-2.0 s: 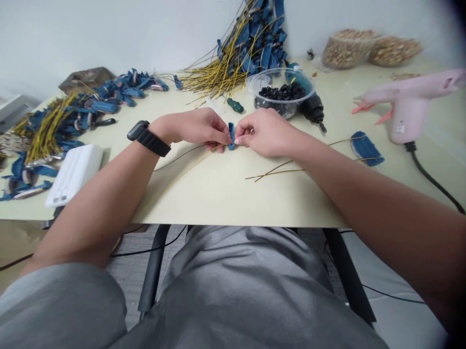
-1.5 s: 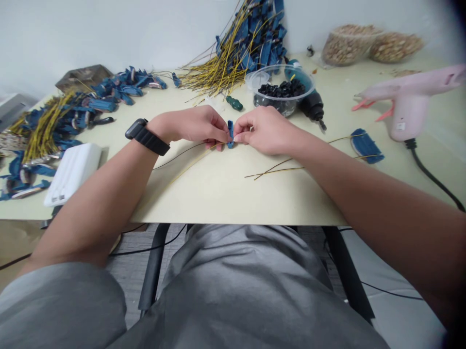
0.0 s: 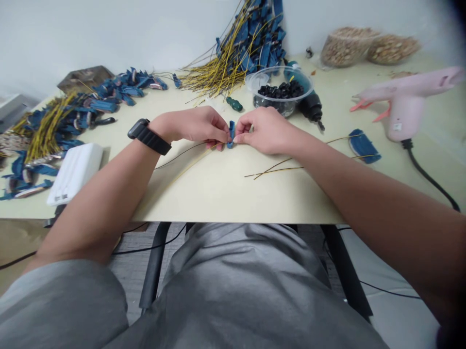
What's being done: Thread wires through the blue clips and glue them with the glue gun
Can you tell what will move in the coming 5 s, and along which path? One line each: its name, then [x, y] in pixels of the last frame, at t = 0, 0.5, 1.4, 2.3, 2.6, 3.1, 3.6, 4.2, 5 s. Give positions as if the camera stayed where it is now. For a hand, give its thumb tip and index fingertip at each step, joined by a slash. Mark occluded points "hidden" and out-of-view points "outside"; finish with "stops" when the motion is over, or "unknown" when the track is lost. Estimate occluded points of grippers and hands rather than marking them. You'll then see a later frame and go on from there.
left hand: [227, 148]/[221, 149] [228, 149]/[221, 149] [226, 141]/[222, 148] [221, 147]/[217, 149] [221, 149]/[218, 148] [217, 142]/[217, 142] [220, 144]/[221, 143] [227, 141]/[226, 142] [230, 144]/[222, 147]
right hand: [235, 139]/[234, 141] [234, 140]/[233, 140] [230, 155]/[216, 117] [231, 147]/[223, 122] [233, 138]/[234, 139] [228, 133]/[235, 137] [227, 141]/[235, 145] [229, 144]/[237, 144] [234, 150]/[240, 150]

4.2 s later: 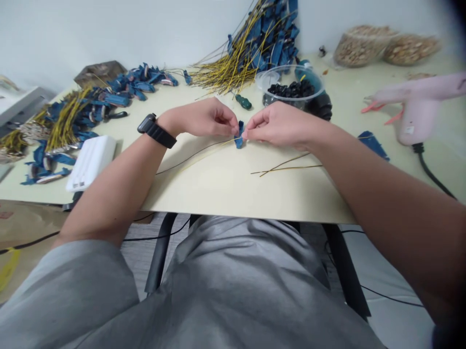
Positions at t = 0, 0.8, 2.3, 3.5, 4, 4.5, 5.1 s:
blue clip with yellow and black wires: [239, 136] [241, 136] [241, 136] [242, 136] [242, 136] [245, 130] [246, 120]
left hand: [235, 138]/[233, 139] [238, 141]/[229, 144] [236, 145]/[232, 145] [241, 149]/[233, 146] [238, 149]/[233, 146] [226, 115]/[231, 135] [238, 80]/[256, 140]
right hand: [237, 141]/[244, 142] [241, 147]/[247, 148] [243, 146]/[248, 147] [244, 146]/[252, 145] [239, 158]/[226, 123] [249, 154]/[227, 110] [252, 147]/[235, 94]

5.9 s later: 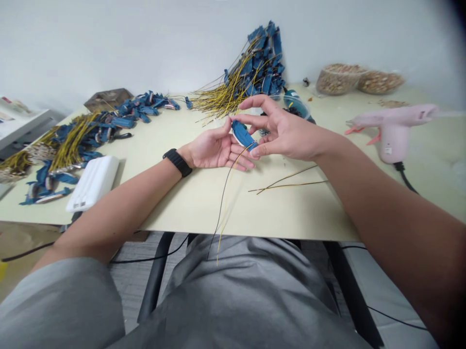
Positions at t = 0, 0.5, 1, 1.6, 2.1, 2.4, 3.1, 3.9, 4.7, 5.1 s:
blue clip with yellow and black wires: [243, 136] [243, 136] [242, 132] [241, 126] [239, 127] [237, 126] [237, 125] [236, 122] [238, 122] [244, 126]
left hand: [227, 114]/[254, 145] [231, 113]/[251, 144] [229, 107]/[253, 138] [228, 106]/[249, 135] [226, 103]/[245, 132] [229, 105]/[244, 129] [233, 102]/[243, 133] [236, 95]/[244, 130] [238, 97]/[240, 130] [247, 114]/[246, 116]
right hand: [248, 161]/[236, 119] [248, 161]/[236, 120] [247, 156]/[240, 120] [243, 152]/[243, 121] [239, 151]/[246, 131] [246, 146]/[249, 129] [247, 145]/[248, 127] [247, 128]/[251, 141] [242, 135]/[247, 139] [243, 133]/[250, 137]

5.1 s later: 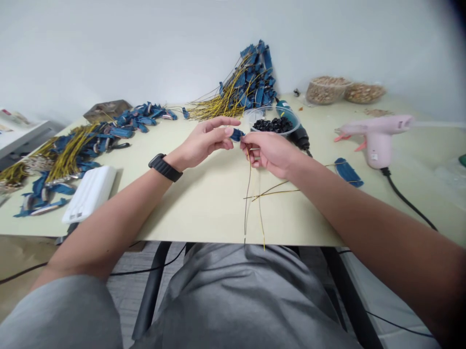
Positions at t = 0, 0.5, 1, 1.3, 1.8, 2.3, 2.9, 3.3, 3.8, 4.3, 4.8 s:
blue clip with yellow and black wires: [237, 136] [241, 132] [244, 137] [247, 136] [245, 137] [245, 139] [246, 137] [247, 139] [246, 138] stops
left hand: [240, 126]/[239, 126] [252, 133]/[246, 127] [255, 152]/[251, 126] [260, 148]/[253, 124] [253, 160]/[250, 120] [253, 162]/[250, 122] [252, 162]/[249, 119] [255, 162]/[251, 123] [255, 159]/[248, 126] [255, 160]/[250, 120] [251, 157]/[250, 124]
right hand: [237, 142]/[243, 147] [240, 139]/[250, 142] [241, 125]/[247, 131] [245, 125]/[250, 130] [244, 126]/[250, 133] [246, 130]/[256, 134] [244, 130]/[256, 127] [246, 130]/[260, 128] [246, 132]/[261, 130] stops

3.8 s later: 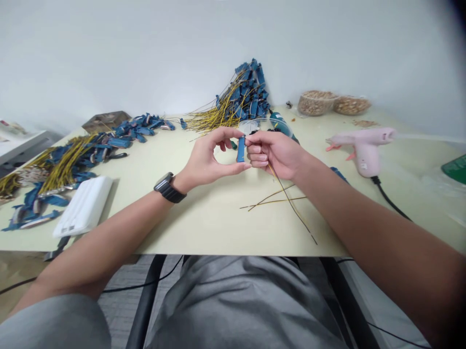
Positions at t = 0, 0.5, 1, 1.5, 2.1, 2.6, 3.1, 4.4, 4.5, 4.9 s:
blue clip with yellow and black wires: [241, 149] [242, 149] [240, 146] [239, 143] [239, 145] [239, 149] [240, 148] [236, 141] [235, 141] [227, 137]
left hand: [250, 170]/[243, 137] [251, 171]/[245, 132] [246, 168]/[245, 135] [245, 161]/[244, 135] [245, 172]/[243, 140] [247, 172]/[240, 143] [250, 174]/[240, 139] [241, 144]/[238, 133] [238, 136]/[237, 132] [222, 128]/[231, 133]
right hand: [241, 143]/[255, 142] [241, 142]/[253, 144] [239, 143]/[253, 144] [238, 142]/[254, 143] [239, 143]/[254, 144] [240, 144]/[253, 146] [240, 144]/[255, 147] [236, 142]/[246, 147] [235, 141]/[244, 146] [231, 142]/[241, 149]

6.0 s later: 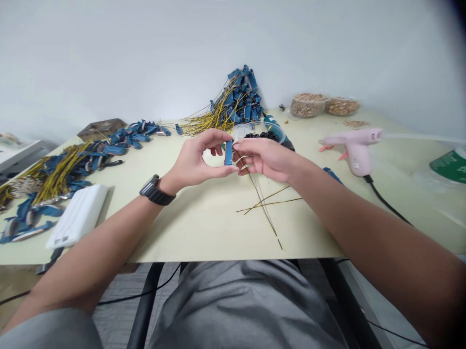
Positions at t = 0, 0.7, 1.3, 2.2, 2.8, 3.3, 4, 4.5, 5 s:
blue clip with yellow and black wires: [229, 153] [234, 156] [231, 155] [235, 153] [235, 155] [234, 153] [233, 146] [221, 145] [223, 151]
left hand: [237, 173]/[232, 142] [242, 181]/[233, 137] [235, 191]/[223, 137] [247, 182]/[235, 132] [246, 181]/[236, 135] [246, 177]/[233, 135] [244, 159]/[234, 137] [218, 131]/[225, 147] [219, 145]/[230, 148]
right hand: [229, 148]/[233, 151] [229, 145]/[241, 149] [223, 143]/[238, 147] [226, 136]/[241, 146] [229, 138]/[241, 147] [230, 142]/[243, 147] [233, 140]/[242, 145] [232, 151]/[234, 162] [230, 148]/[232, 157]

